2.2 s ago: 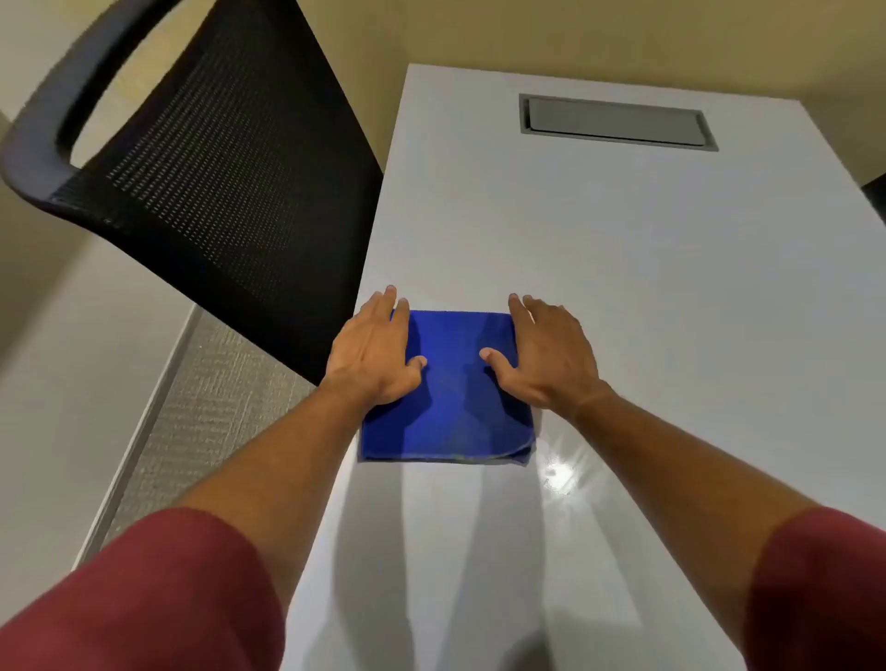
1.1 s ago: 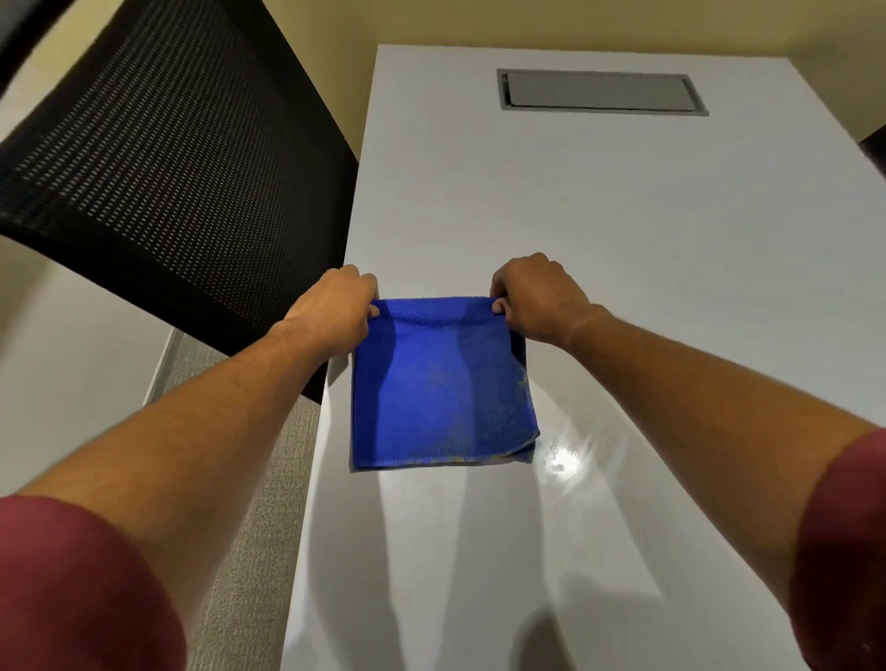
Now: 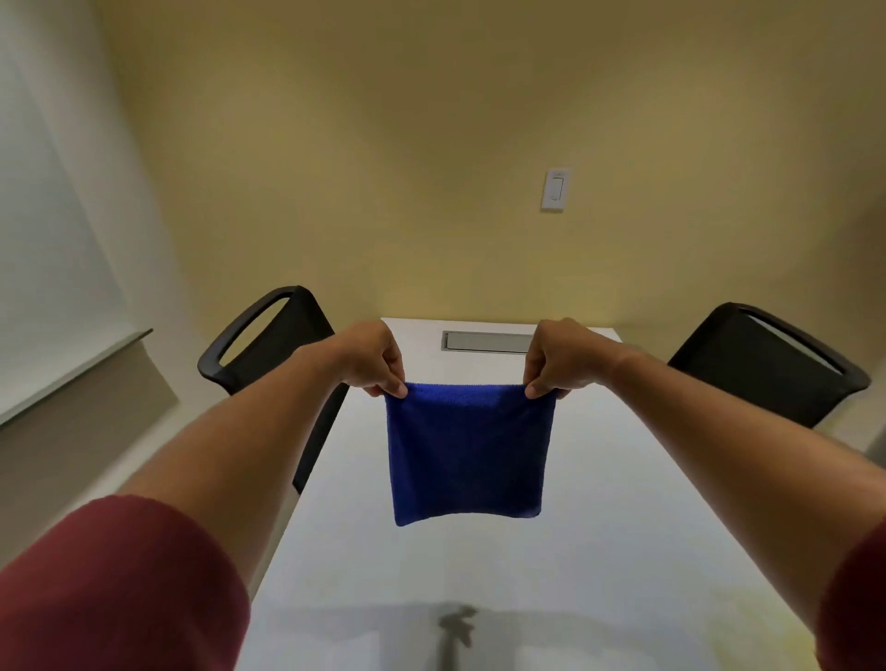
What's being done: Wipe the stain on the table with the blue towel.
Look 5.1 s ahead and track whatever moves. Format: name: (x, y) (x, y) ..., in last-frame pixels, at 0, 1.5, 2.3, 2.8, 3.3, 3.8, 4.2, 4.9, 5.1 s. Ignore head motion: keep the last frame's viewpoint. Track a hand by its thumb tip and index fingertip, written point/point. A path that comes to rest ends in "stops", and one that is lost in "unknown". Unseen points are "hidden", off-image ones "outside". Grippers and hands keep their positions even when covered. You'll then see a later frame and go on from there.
blue towel: (468, 450) outside outside outside outside outside (798, 652) outside outside
left hand: (401, 392)/(400, 389) outside outside/(756, 664) (685, 621)/(658, 587) (676, 638)/(645, 594) stops
right hand: (534, 395)/(531, 392) outside outside (794, 631)/(779, 611) outside/(695, 622) (712, 633)/(702, 586) (737, 617)/(730, 573) (800, 657)/(809, 614) outside/(827, 643)

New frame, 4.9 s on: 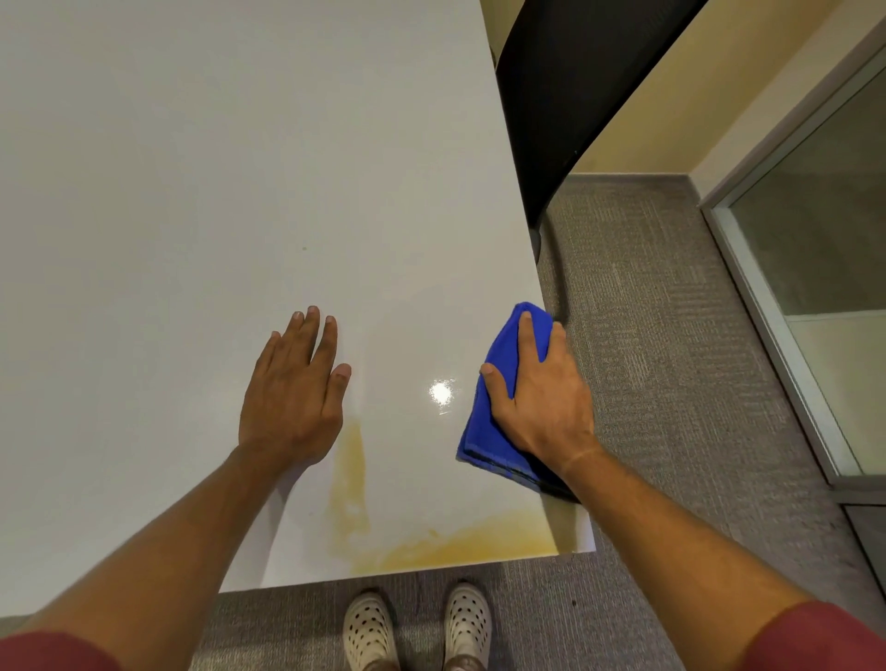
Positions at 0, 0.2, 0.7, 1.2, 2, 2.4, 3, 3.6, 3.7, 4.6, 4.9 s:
blue towel: (521, 401) (523, 436) (465, 430) (429, 435) (412, 496) (494, 509) (474, 505) (546, 503) (546, 498) (527, 516) (434, 509)
left hand: (337, 364)/(324, 318) (332, 369)/(320, 325) (278, 453)/(255, 395) (269, 472)/(247, 414) (268, 470)/(247, 414) (268, 475)/(247, 417) (274, 476)/(250, 415) (291, 472)/(271, 409) (298, 467)/(276, 404) stops
right hand: (489, 368)/(530, 319) (490, 400)/(533, 348) (372, 414)/(393, 348) (330, 440)/(331, 383) (307, 549)/(324, 473) (400, 538)/(417, 468) (370, 538)/(378, 470) (491, 518)/(501, 456) (511, 512)/(522, 450) (459, 561)/(471, 483) (343, 569)/(352, 495)

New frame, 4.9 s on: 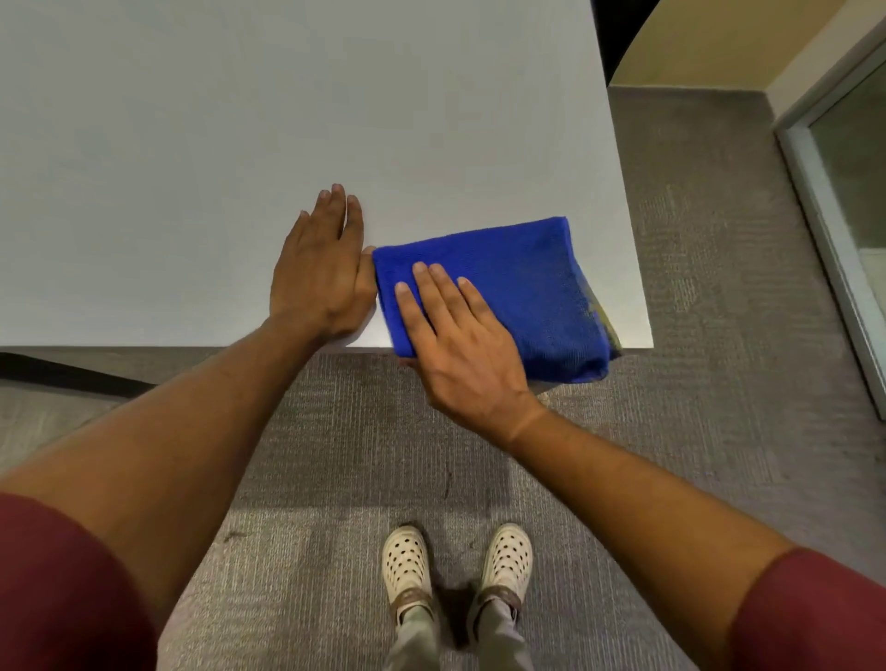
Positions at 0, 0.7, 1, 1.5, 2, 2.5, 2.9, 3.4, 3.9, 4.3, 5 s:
blue towel: (491, 302) (505, 305) (537, 304) (484, 305) (537, 308) (478, 303) (589, 311) (578, 308) (588, 252) (577, 168) (580, 199)
left hand: (365, 248)/(347, 197) (365, 263)/(347, 210) (365, 270)/(347, 214) (364, 271)/(348, 216) (364, 270)/(349, 215) (363, 271)/(349, 219) (364, 272)/(347, 218) (400, 224)/(383, 171) (430, 184)/(415, 138) (433, 185)/(420, 134) (433, 183)/(405, 125)
right hand: (402, 349)/(413, 283) (431, 354)/(452, 280) (439, 349)/(467, 278) (428, 357)/(454, 288) (491, 354)/(514, 288) (470, 350)/(459, 289) (568, 357)/(574, 288) (557, 263)/(623, 234) (598, 190)/(628, 160) (589, 121)/(613, 91) (579, 146)/(608, 118)

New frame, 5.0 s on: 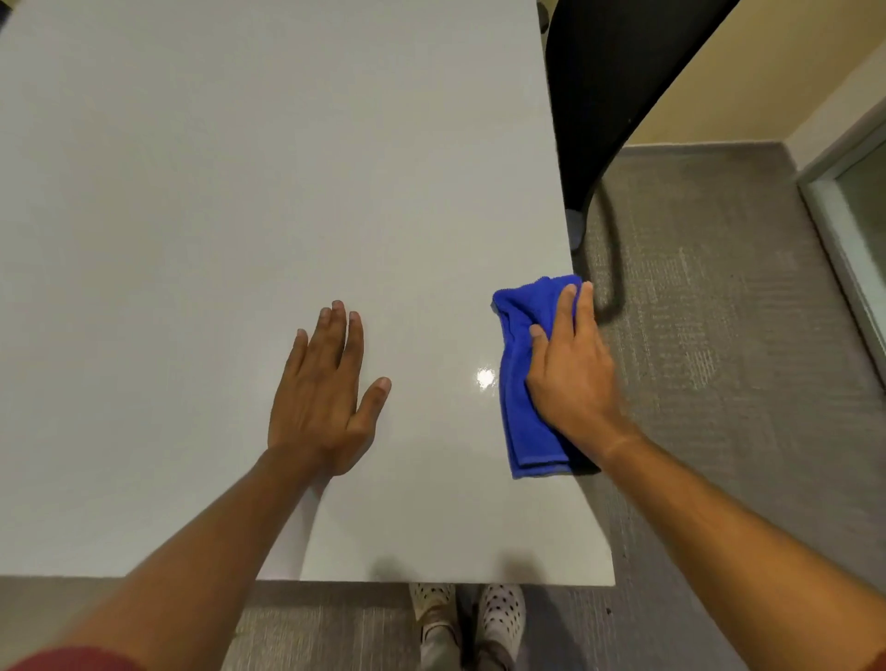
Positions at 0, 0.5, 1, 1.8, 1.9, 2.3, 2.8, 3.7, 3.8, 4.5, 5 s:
blue towel: (540, 378) (539, 315) (540, 338) (554, 542) (551, 555) (554, 544) (549, 544) (526, 482) (489, 492) (470, 459) (470, 511)
left hand: (377, 377)/(350, 313) (376, 374)/(348, 313) (377, 376)/(350, 314) (344, 437)/(314, 373) (339, 452)/(310, 386) (339, 455)/(308, 386) (342, 459)/(309, 388) (335, 448)/(309, 387) (334, 448)/(310, 388) (326, 448)/(298, 382) (330, 457)/(303, 387)
right hand: (535, 327)/(569, 288) (535, 276)/(568, 240) (538, 288)/(571, 251) (567, 512)/(605, 459) (571, 540)/(617, 491) (601, 534)/(641, 509) (546, 511)/(618, 484) (456, 428)/(518, 379) (398, 465)/(452, 398) (382, 420)/(445, 361) (390, 462)/(463, 409)

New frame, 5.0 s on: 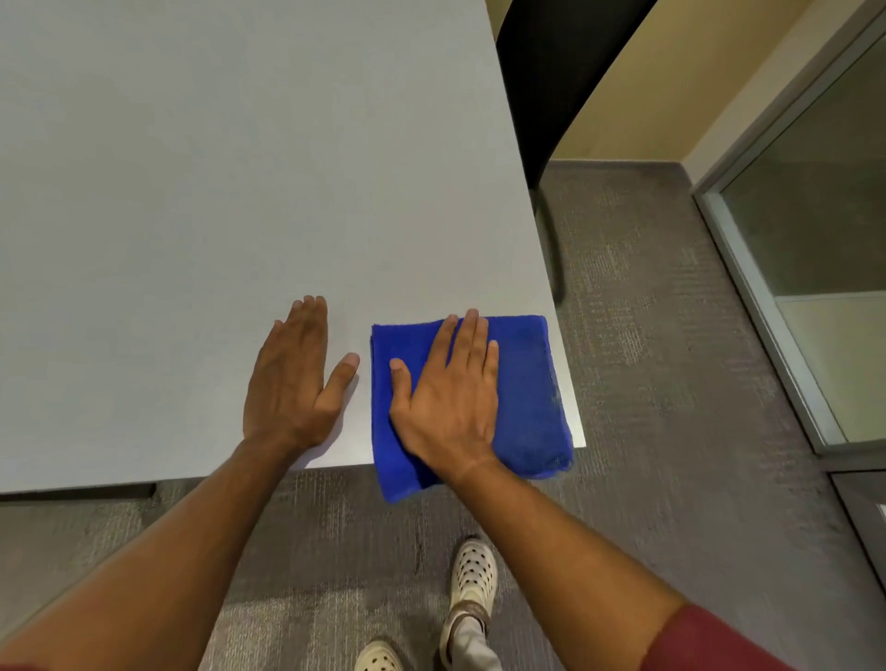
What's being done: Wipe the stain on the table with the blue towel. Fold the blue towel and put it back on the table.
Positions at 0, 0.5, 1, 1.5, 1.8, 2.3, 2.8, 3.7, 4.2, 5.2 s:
blue towel: (468, 400) (454, 368) (446, 370) (446, 369) (448, 368) (454, 364) (434, 271) hidden outside outside
left hand: (347, 354)/(315, 302) (349, 357)/(316, 302) (381, 300)/(366, 262) (380, 283)/(382, 275) (375, 290)/(378, 287) (362, 277)/(359, 281) (292, 198)/(287, 188) unknown
right hand: (399, 360)/(457, 319) (414, 324)/(451, 278) (502, 302)/(487, 289) (503, 291)/(497, 291) (507, 292)/(499, 290) (516, 270)/(510, 264) (530, 179)/(513, 175) unknown

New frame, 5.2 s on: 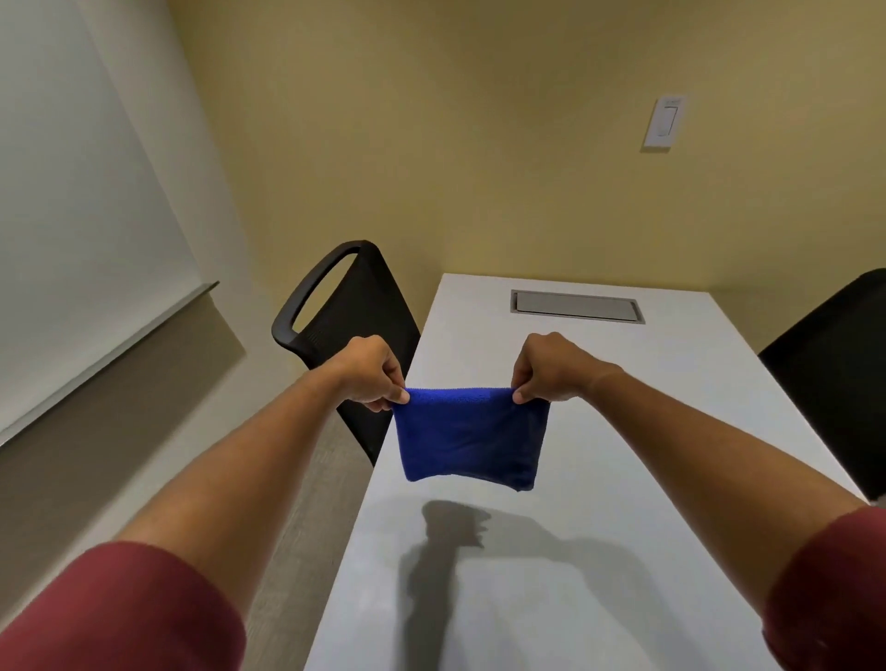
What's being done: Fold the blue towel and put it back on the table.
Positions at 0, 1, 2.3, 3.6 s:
blue towel: (469, 436) (456, 472) (456, 463) (455, 465)
left hand: (405, 394)/(401, 394) (419, 424)/(417, 423) (419, 491)/(421, 484) (404, 498)/(400, 507)
right hand: (518, 399)/(516, 394) (500, 433)/(496, 434) (491, 504)/(492, 502) (493, 495)/(496, 502)

